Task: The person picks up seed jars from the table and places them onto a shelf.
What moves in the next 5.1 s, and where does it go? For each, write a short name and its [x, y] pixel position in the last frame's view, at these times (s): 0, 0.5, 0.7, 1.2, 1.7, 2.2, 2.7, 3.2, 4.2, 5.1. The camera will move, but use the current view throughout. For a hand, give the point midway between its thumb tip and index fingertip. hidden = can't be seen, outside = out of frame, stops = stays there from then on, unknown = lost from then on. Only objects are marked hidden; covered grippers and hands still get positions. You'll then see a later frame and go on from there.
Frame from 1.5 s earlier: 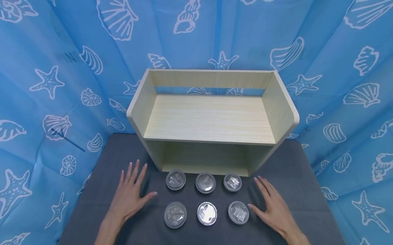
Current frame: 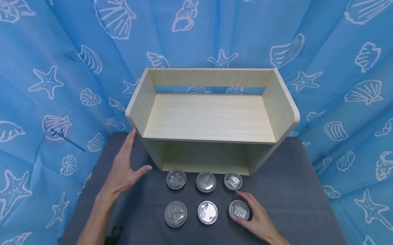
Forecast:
clear lidded seed jar with red label: [239, 211] [239, 211] [239, 211] [240, 209] [240, 203] [236, 195] [234, 186] [229, 176] [204, 141] [181, 113]
left hand: [146, 148] [140, 137] [139, 132] [138, 121] [136, 109] [137, 102] [137, 98] stops
right hand: [238, 205] [238, 209] [238, 210] [238, 208] [237, 202] [234, 195] [232, 185] [227, 176] [202, 140] [180, 111]

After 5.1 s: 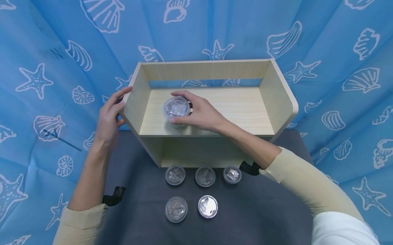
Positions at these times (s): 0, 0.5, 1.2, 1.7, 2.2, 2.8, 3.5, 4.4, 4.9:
clear lidded seed jar with red label: [176, 110] [167, 102] [163, 103] stops
right hand: [175, 107] [165, 98] [162, 97] [161, 97] [164, 98] [181, 100] [204, 114] [227, 144] [238, 155]

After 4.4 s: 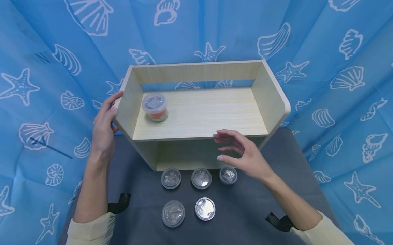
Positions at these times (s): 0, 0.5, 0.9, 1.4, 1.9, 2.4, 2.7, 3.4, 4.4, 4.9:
right hand: [222, 145] [233, 156] [235, 160] [236, 166] [233, 171] [232, 172] [231, 173] [231, 174] [233, 170] [236, 169]

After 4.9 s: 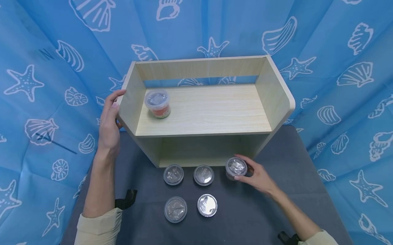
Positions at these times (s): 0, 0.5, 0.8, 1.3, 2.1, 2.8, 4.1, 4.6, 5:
clear lidded seed jar with red label: [236, 168] [237, 165] [235, 163] [235, 160] [229, 145] [219, 123] [201, 98] stops
right hand: [239, 166] [240, 163] [237, 161] [238, 158] [231, 143] [221, 120] [203, 92] stops

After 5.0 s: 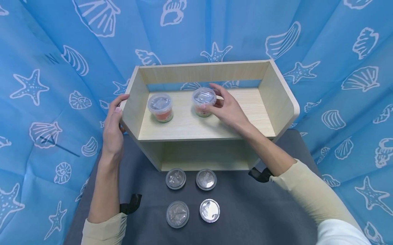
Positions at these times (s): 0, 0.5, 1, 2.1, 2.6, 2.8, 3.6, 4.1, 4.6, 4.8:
right hand: [209, 95] [222, 103] [229, 120] [223, 173] [220, 188] [219, 191] [216, 199] [214, 205] [212, 211] [211, 211]

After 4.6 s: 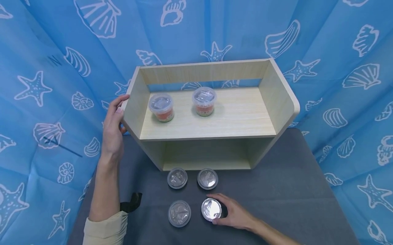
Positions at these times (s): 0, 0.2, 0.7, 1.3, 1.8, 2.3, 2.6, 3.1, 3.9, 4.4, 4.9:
clear lidded seed jar with red label: [211, 209] [211, 210] [211, 209] [214, 202] [218, 192] [223, 180] [227, 173] [234, 158] [244, 125] [247, 107] [242, 103]
right hand: [213, 210] [213, 210] [212, 209] [215, 203] [219, 191] [223, 178] [228, 171] [236, 158] [247, 120] [251, 100] [247, 97]

